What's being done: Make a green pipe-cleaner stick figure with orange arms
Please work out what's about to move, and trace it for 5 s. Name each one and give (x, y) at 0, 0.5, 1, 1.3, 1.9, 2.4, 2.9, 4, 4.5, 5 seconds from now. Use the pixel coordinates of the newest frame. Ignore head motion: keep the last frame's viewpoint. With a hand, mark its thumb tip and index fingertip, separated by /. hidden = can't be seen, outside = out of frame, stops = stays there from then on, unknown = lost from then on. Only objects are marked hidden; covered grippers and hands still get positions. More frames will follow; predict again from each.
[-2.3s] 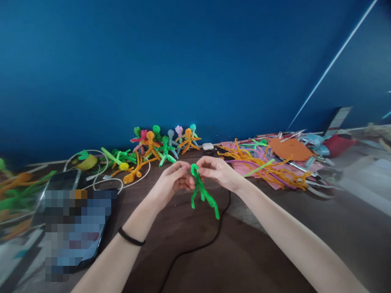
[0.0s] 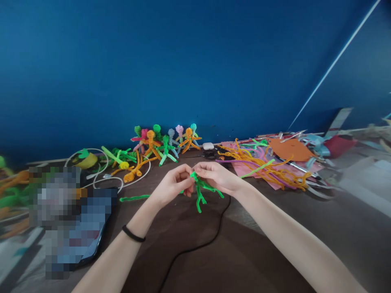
green pipe-cleaner figure: (198, 182) (197, 180) (195, 175) (196, 178) (195, 177) (195, 174) stops
left hand: (199, 179)/(192, 179) (197, 178)/(192, 179) (193, 172)/(192, 173) (192, 172)/(191, 174) (194, 171)/(191, 172) (194, 170)/(190, 174) (193, 169)/(191, 175) (198, 172)/(196, 171) (196, 170)/(194, 172) (196, 170)/(196, 171)
right hand: (194, 171)/(196, 176) (195, 168)/(196, 173) (197, 170)/(198, 169) (194, 170)/(197, 171) (195, 169)/(196, 169) (198, 167)/(198, 170) (197, 169)/(197, 170) (198, 165)/(199, 164) (198, 171)/(200, 172) (195, 169)/(187, 174)

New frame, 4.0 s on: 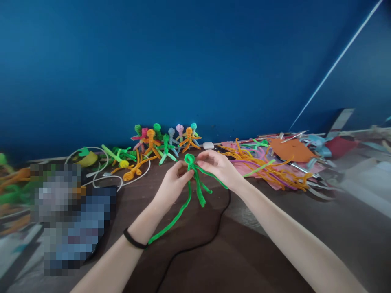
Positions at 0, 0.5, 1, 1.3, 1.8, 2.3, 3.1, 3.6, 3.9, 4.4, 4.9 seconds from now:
green pipe-cleaner figure: (194, 171) (193, 171) (193, 171) (186, 163) (181, 163) (188, 169) (187, 169) (189, 164) (191, 169) (195, 182) (200, 185)
left hand: (197, 171)/(195, 170) (195, 169)/(193, 171) (195, 169)/(195, 170) (189, 164)/(190, 169) (183, 161)/(183, 163) (185, 162)/(191, 164) (196, 172)/(194, 170) (187, 168)/(188, 174) (190, 174)/(188, 182) (187, 188)/(191, 196) (189, 189)/(193, 198)
right hand: (197, 164)/(198, 162) (197, 170)/(199, 171) (194, 168)/(186, 172) (187, 173)/(189, 186) (185, 177)/(189, 197) (194, 171)/(192, 173) (194, 169)/(193, 172) (195, 175)/(191, 176) (199, 175)/(195, 177) (197, 179)/(197, 182) (198, 178)/(199, 181)

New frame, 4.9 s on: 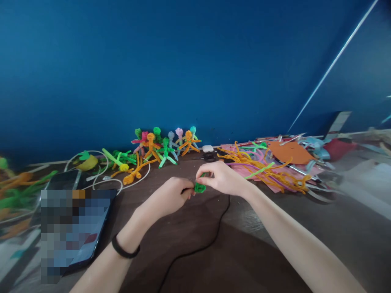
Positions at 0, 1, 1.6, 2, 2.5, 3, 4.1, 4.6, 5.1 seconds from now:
green pipe-cleaner figure: (199, 188) (197, 174) (190, 169) (187, 165) (191, 166) (193, 167) (189, 165) stops
left hand: (188, 191)/(192, 201) (193, 178)/(195, 187) (192, 170)/(192, 176) (186, 165)/(188, 174) (190, 171)/(184, 182) (191, 171)/(192, 175) (187, 170)/(188, 172) (185, 171)/(180, 172) (185, 172)/(180, 172)
right hand: (197, 181)/(199, 184) (201, 170)/(202, 176) (201, 166)/(199, 172) (198, 172)/(196, 172) (197, 171)/(200, 176) (198, 172)/(203, 182) (199, 176)/(199, 181) stops

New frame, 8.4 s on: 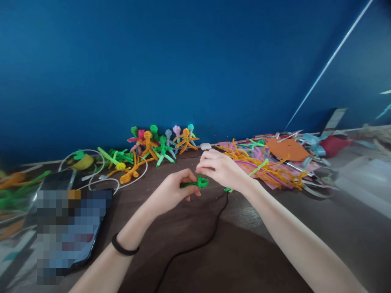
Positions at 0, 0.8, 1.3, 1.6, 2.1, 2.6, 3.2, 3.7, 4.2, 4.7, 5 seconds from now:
green pipe-cleaner figure: (200, 183) (191, 170) (185, 164) (185, 164) (184, 165) (173, 164) (170, 161) (170, 161) (162, 156) (171, 160) (176, 160)
black hot glue gun: hidden hidden hidden hidden hidden (222, 165) (220, 163) (220, 153) (222, 135) (211, 152) (208, 159)
left hand: (198, 188)/(196, 188) (192, 172)/(188, 177) (185, 165)/(184, 171) (185, 165)/(185, 172) (187, 169)/(185, 171) (177, 166)/(176, 168) (174, 164)/(174, 168) (173, 164)/(175, 169) (166, 161)/(164, 167) (172, 163)/(174, 171) (176, 163)/(179, 173)
right hand: (196, 171)/(198, 173) (196, 168)/(196, 172) (194, 171)/(189, 174) (193, 173)/(189, 173) (194, 176)/(189, 176) (228, 160)/(224, 160) (217, 162)/(222, 162) unknown

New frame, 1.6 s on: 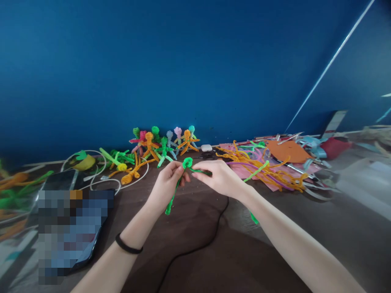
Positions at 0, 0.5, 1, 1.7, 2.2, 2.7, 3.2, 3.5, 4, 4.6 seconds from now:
green pipe-cleaner figure: (186, 165) (185, 167) (175, 165) (172, 162) (172, 162) (164, 157) (173, 161) (178, 161) stops
black hot glue gun: hidden hidden (223, 166) (221, 165) (221, 154) (223, 137) (212, 154) (210, 160) stops
left hand: (187, 167)/(186, 173) (189, 170)/(186, 172) (179, 167)/(177, 169) (176, 165)/(176, 169) (175, 165)/(177, 170) (168, 162)/(166, 168) (174, 164)/(175, 172) (178, 164)/(181, 174) (180, 166)/(180, 179) (180, 166)/(182, 178)
right hand: (195, 174)/(190, 174) (196, 177)/(191, 177) (229, 162)/(225, 162) (218, 163)/(222, 164) unknown

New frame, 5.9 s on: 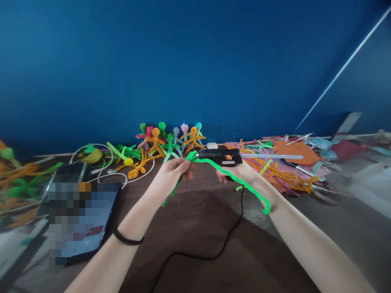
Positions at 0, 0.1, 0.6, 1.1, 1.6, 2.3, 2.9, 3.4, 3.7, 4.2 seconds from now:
green pipe-cleaner figure: (191, 158) (189, 157) (187, 156) (192, 158) (198, 164) (206, 175) (211, 178) (215, 179) (217, 178) (215, 173)
black hot glue gun: (222, 158) (222, 156) (223, 165) (225, 176) (230, 183) stops
left hand: (192, 162)/(195, 171) (190, 161)/(194, 169) (188, 160)/(192, 167) (192, 162)/(194, 172) (195, 167)/(195, 179) (198, 180)/(202, 189) (201, 184)/(205, 195) (210, 185)/(210, 194) (215, 187)/(212, 188) (212, 178)/(213, 180)
right hand: (214, 170)/(220, 173) (214, 170)/(219, 172) (213, 162)/(215, 174) (216, 166)/(226, 173) (208, 174)/(205, 176) (207, 172)/(211, 174) (207, 169)/(214, 173) (209, 165)/(215, 170) (210, 162)/(214, 166) (207, 164)/(211, 170)

